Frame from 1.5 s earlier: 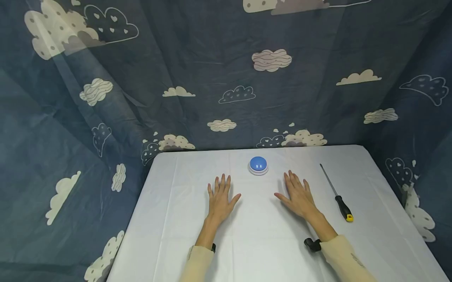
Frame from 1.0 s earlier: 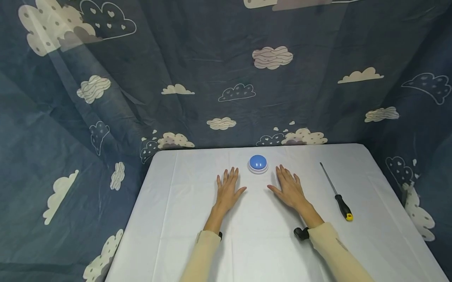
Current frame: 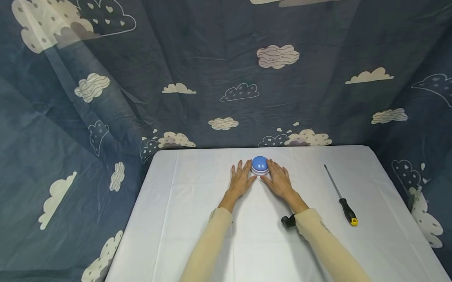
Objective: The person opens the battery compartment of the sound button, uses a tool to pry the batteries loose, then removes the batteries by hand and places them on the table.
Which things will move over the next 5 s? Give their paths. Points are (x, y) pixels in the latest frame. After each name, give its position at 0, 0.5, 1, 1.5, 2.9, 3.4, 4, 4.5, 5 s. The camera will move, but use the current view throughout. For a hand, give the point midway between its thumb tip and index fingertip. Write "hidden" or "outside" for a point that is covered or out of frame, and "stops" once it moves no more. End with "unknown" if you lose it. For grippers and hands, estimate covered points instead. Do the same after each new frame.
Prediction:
round blue and white sound button: (260, 165) (260, 165) (259, 166) (260, 169) (262, 181) (258, 180) (258, 185) (261, 180) (259, 180)
left hand: (259, 168) (260, 167) (261, 166) (261, 167) (259, 172) (256, 171) (259, 175) (260, 176) (261, 180)
right hand: (271, 167) (270, 165) (269, 167) (269, 170) (277, 174) (271, 177) (268, 185) (269, 180) (270, 180)

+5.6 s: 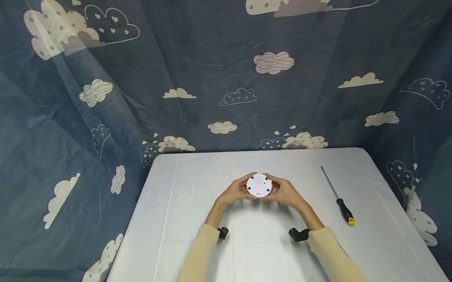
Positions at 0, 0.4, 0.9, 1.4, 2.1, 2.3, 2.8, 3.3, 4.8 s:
small white battery cover: hidden hidden hidden hidden hidden hidden (259, 189) (258, 189) (293, 177)
right hand: (268, 186) (269, 187) (269, 187) (267, 186) (266, 188) (265, 188) (268, 188) (266, 188) (297, 179)

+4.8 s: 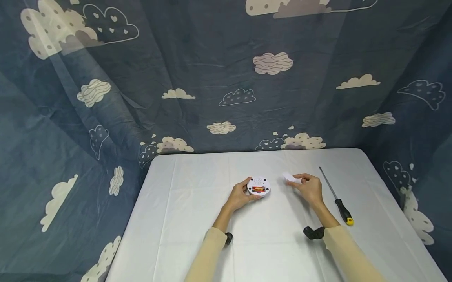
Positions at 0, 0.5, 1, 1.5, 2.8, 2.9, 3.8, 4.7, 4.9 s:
small white battery cover: (292, 178) (315, 176) stops
screwdriver with black and yellow handle: (337, 200) (337, 200) (337, 200) (337, 200) (338, 200) (338, 200) (342, 193) (304, 189) (302, 187)
right hand: (296, 179) (319, 178) (323, 179) (324, 179) (350, 209) (350, 210) (357, 201) (321, 188) (319, 186)

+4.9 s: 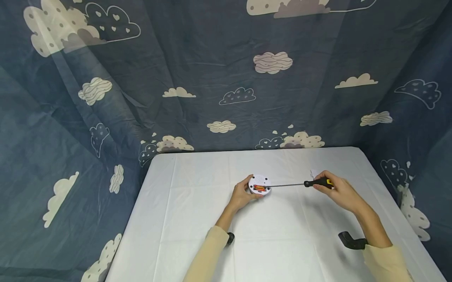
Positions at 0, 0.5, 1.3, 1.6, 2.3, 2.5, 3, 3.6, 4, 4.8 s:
screwdriver with black and yellow handle: (302, 184) (298, 178) (304, 187) (304, 191) (306, 186) (303, 187) (294, 180) (294, 177) (301, 180) (302, 181)
right hand: (318, 183) (312, 176) (320, 185) (320, 191) (322, 184) (320, 184) (309, 178) (308, 174) (316, 177) (317, 178)

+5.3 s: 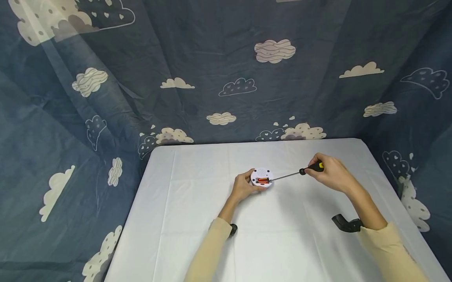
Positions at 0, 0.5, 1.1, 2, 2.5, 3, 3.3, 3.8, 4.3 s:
screwdriver with black and yellow handle: (298, 172) (296, 173) (300, 172) (307, 176) (305, 175) (298, 172) (304, 175) (308, 182) (312, 186)
right hand: (313, 170) (312, 170) (314, 169) (323, 172) (320, 171) (312, 169) (320, 172) (323, 181) (329, 188)

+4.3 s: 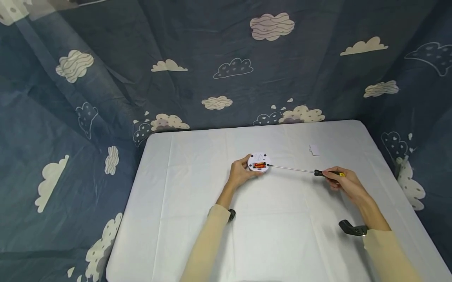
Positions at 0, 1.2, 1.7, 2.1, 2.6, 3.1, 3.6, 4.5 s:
screwdriver with black and yellow handle: (310, 172) (342, 169) (336, 173) stops
orange and black battery: (259, 164) (260, 165) (260, 166) (260, 165) (260, 165) (260, 165) (270, 159) (347, 145)
right hand: (327, 172) (355, 175) (348, 181) (345, 181) (281, 161) (271, 164) (279, 159) (356, 146)

